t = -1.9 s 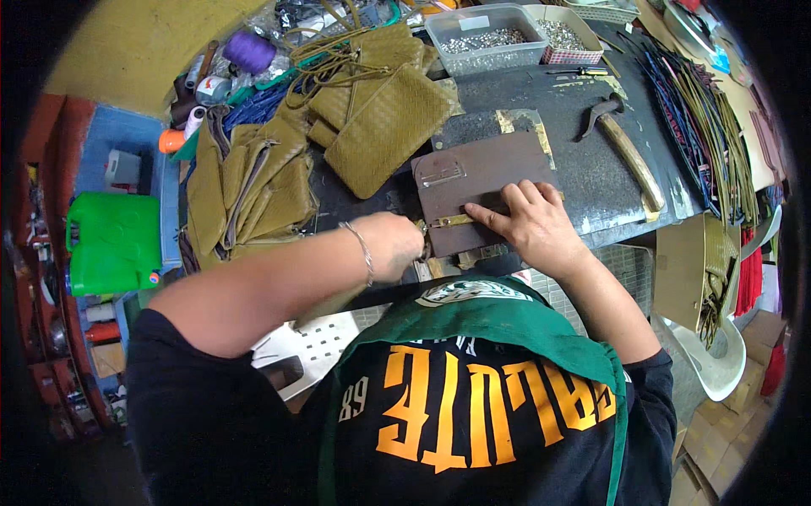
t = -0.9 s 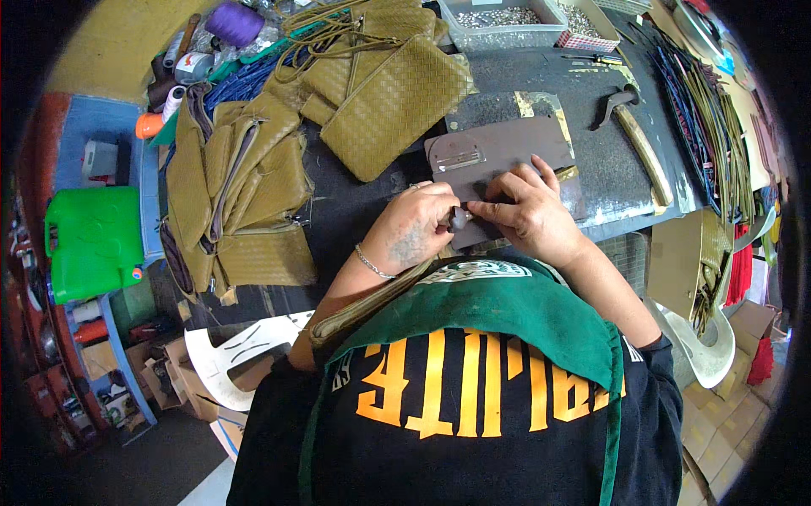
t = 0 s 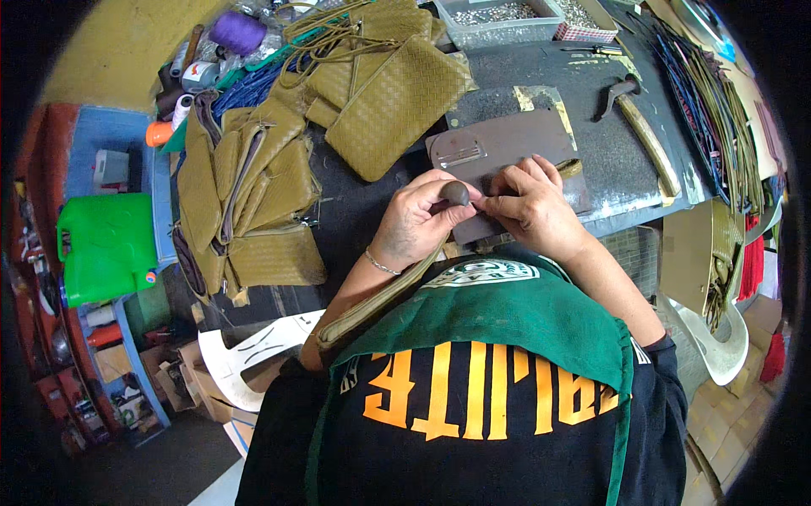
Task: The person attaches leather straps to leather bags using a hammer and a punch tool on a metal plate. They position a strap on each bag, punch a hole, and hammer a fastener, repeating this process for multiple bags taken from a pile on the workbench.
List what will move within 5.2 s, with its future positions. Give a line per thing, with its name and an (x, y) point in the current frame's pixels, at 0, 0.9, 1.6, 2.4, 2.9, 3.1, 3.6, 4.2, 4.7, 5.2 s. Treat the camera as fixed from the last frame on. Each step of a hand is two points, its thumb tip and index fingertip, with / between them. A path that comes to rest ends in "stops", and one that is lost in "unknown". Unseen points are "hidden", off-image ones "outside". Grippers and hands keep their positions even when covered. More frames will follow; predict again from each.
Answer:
round-headed metal punch: (454, 195) (439, 191) (437, 187) (437, 185) (438, 186) (439, 187) (452, 181) (471, 200) (460, 207) (467, 206)
left hand: (474, 212)/(473, 199) (449, 214)/(440, 203) (452, 214)/(439, 206) (452, 216)/(437, 208) (453, 216)/(437, 209) (452, 216)/(437, 208) (461, 201)/(462, 189) (473, 221)/(474, 204) stops
right hand: (504, 217)/(482, 203) (504, 223)/(484, 207) (500, 228)/(479, 210) (487, 223)/(474, 210) (497, 220)/(479, 207) (497, 222)/(478, 210) (502, 223)/(483, 211) (502, 225)/(495, 215) (570, 177)/(568, 150) (641, 138)/(650, 120)

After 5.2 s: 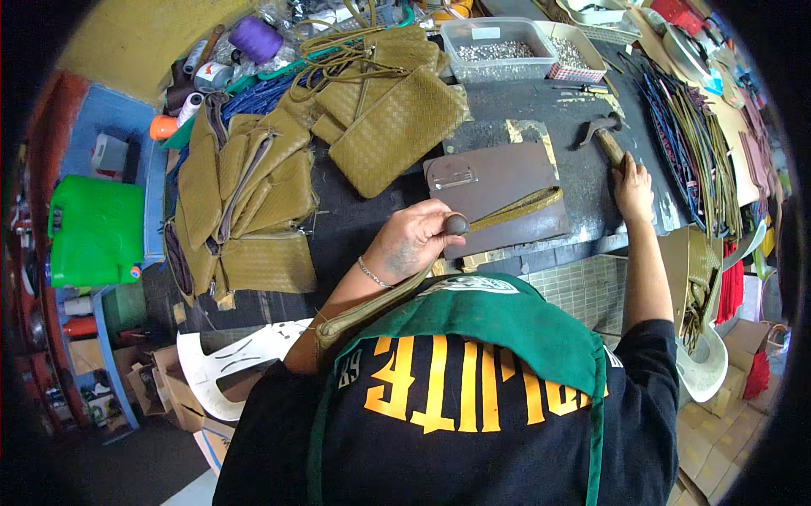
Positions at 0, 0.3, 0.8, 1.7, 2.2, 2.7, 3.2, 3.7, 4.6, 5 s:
wooden-handled hammer: (616, 154) (632, 137) (720, 142) (527, 234) (615, 148) (604, 150) (611, 162) stops
round-headed metal punch: (455, 225) (456, 226) (463, 226) (436, 218) (422, 215) (424, 231) (421, 251) (398, 250) (467, 255) (544, 276)
olive woven leather bag with strap: (374, 304) (375, 309) (385, 310) (387, 312) (391, 309) (385, 329) (377, 347) (382, 341) (414, 349) (455, 354)
left hand: (459, 242)/(460, 227) (461, 244)/(460, 229) (461, 243)/(460, 228) (466, 246)/(461, 233) (434, 224)/(424, 223) (437, 251)/(427, 242) (445, 252)/(437, 259) (432, 243)/(422, 252) (489, 253)/(481, 264) (552, 262)/(550, 270)
right hand: (618, 170)/(629, 154) (630, 178)/(631, 144) (655, 235)/(664, 166) (571, 263)/(567, 228) (622, 169)/(618, 138) (610, 171)/(609, 144) (478, 226)/(467, 219) (481, 213)/(470, 217) (520, 253)/(512, 247) (567, 252)/(557, 253)

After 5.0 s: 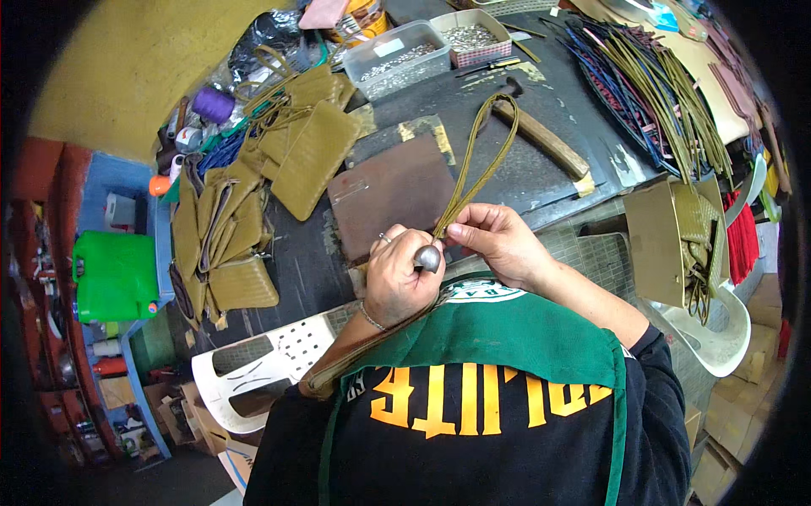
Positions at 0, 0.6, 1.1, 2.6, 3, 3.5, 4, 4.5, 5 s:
round-headed metal punch: (427, 258) (464, 232) (451, 234) (276, 154) (320, 107) (301, 166) (303, 211) (308, 253) (352, 285)
olive woven leather bag with strap: (367, 343) (395, 325) (395, 321) (700, 233) stops
olive woven leather bag with strap: (313, 159) (313, 159) (313, 159) (313, 159) (328, 146) (268, 201) (284, 237) (234, 266) (325, 272)
left hand: (437, 243)/(429, 251) (484, 232)/(479, 238) (476, 221)/(469, 232) (293, 146)/(282, 157) (344, 109)/(322, 116) (285, 179)/(294, 169) (305, 221)/(296, 217) (291, 249)/(292, 249) (334, 294)/(332, 281)
right hand: (450, 230)/(443, 233) (502, 213)/(488, 215) (521, 206)/(510, 196) (655, 268)/(652, 274) (561, 239)/(563, 223) (313, 108)/(277, 118) (331, 198)/(342, 193) (367, 218)/(371, 200) (405, 208)/(401, 199)

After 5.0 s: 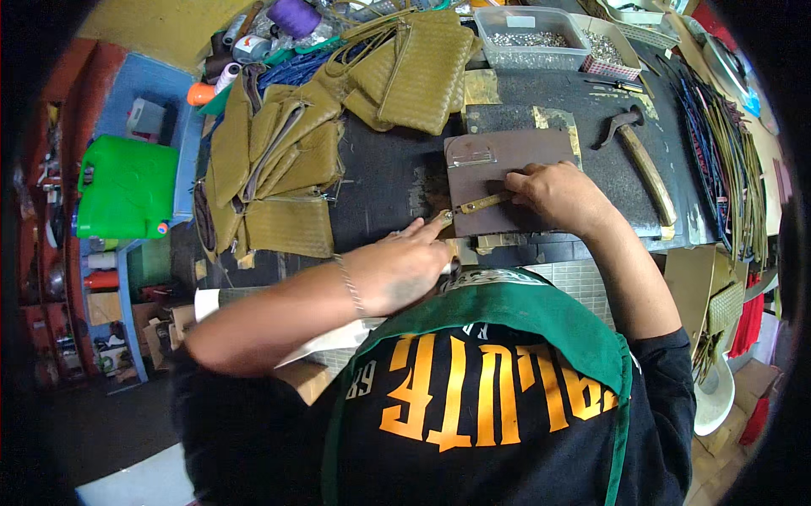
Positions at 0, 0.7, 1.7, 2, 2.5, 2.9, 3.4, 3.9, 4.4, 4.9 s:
wooden-handled hammer: (642, 162) (642, 162) (642, 162) (642, 162) (642, 162) (642, 162) (642, 162) (646, 145) (553, 183) (561, 188)
round-headed metal punch: (452, 266) (479, 209) (459, 231) (460, 228) (452, 177) (472, 205) (471, 222) (484, 220) (482, 212) (480, 215)
olive woven leather bag with strap: (424, 243) (364, 296) (372, 299) (385, 287) (395, 275) (381, 290) (382, 292) (396, 297) stops
left hand: (429, 270)/(428, 254) (467, 222)/(469, 204) (459, 229)/(467, 219) (460, 228)/(461, 218) (465, 195)/(467, 188) (477, 220)/(478, 209) (468, 228)/(478, 215) (482, 235)/(486, 216) stops
right hand: (522, 198)/(518, 186) (516, 213)/(502, 191) (511, 223)/(493, 209) (509, 225)/(492, 209) (510, 224)/(495, 210) (509, 224)/(493, 210) (543, 192)/(538, 159) (643, 155)/(651, 138) (571, 220)/(583, 183) (558, 227)/(570, 191)

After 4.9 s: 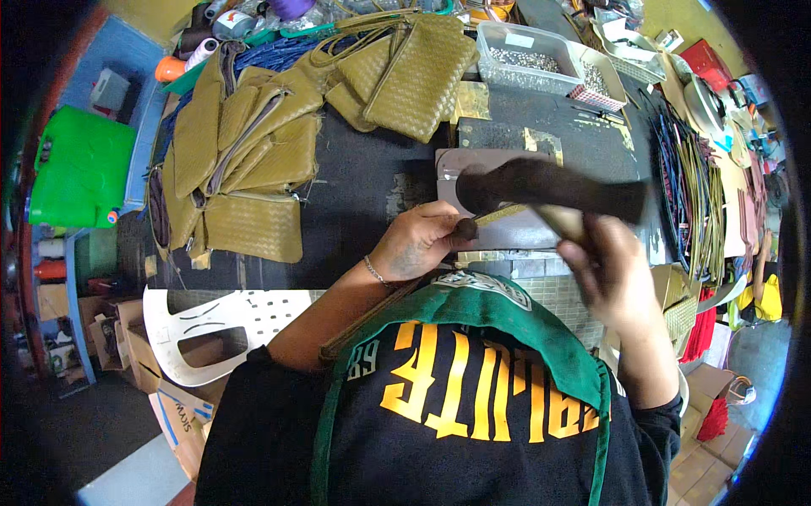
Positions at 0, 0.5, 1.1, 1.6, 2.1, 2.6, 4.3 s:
wooden-handled hammer: (566, 219) (740, 210) (627, 167) (600, 177) (607, 188) stops
round-headed metal punch: (465, 230) (464, 229) (434, 204) (415, 208) (413, 217) (404, 210) hidden
olive woven leather bag with strap: (374, 314) (371, 315) (374, 319) (379, 316) (409, 322) (422, 317) (711, 337)
left hand: (467, 245)/(472, 234) (464, 245)/(464, 231) (452, 223)/(453, 219) (431, 232)/(422, 223) (441, 237)/(424, 234) (443, 222)/(425, 223) (380, 93)/(379, 90)
right hand: (558, 253)/(571, 221) (693, 263)/(667, 204) (623, 176)/(633, 151) (583, 185)/(590, 160) (475, 208)/(458, 203) (483, 202)/(479, 210) (688, 358)/(691, 355)

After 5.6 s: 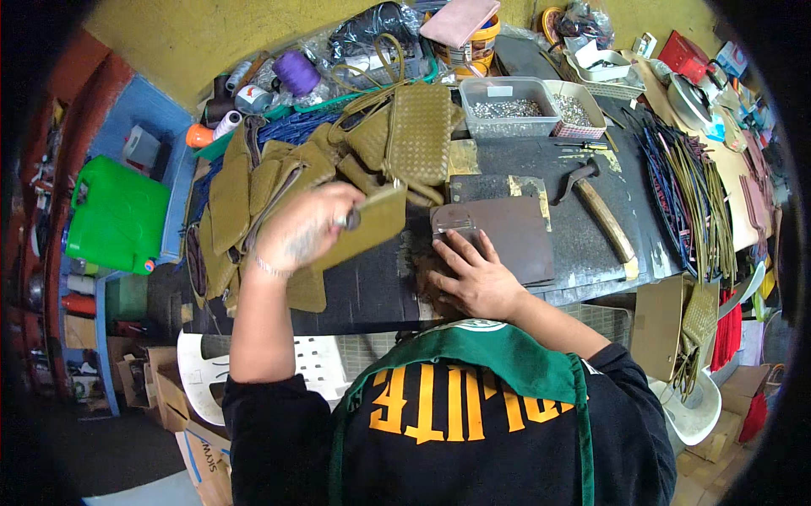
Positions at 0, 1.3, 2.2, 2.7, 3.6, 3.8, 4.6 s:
round-headed metal punch: (347, 220) hidden hidden (397, 231) (405, 261) (408, 262) (418, 240)
olive woven leather bag with strap: (361, 228) (406, 210) (413, 211) (386, 217) (362, 251) (362, 252) (381, 306)
left hand: (335, 220)/(353, 216) (412, 229)/(409, 227) (428, 220)/(423, 221) (387, 225)/(389, 221) (380, 260)/(387, 258) (378, 262)/(388, 260) (416, 277)/(412, 249)
right hand: (448, 296)/(432, 270) (536, 201)/(545, 189) (530, 201)/(532, 190) (479, 195)/(466, 146) (523, 234)/(495, 221) (517, 240)/(495, 227) (518, 240)/(498, 228)

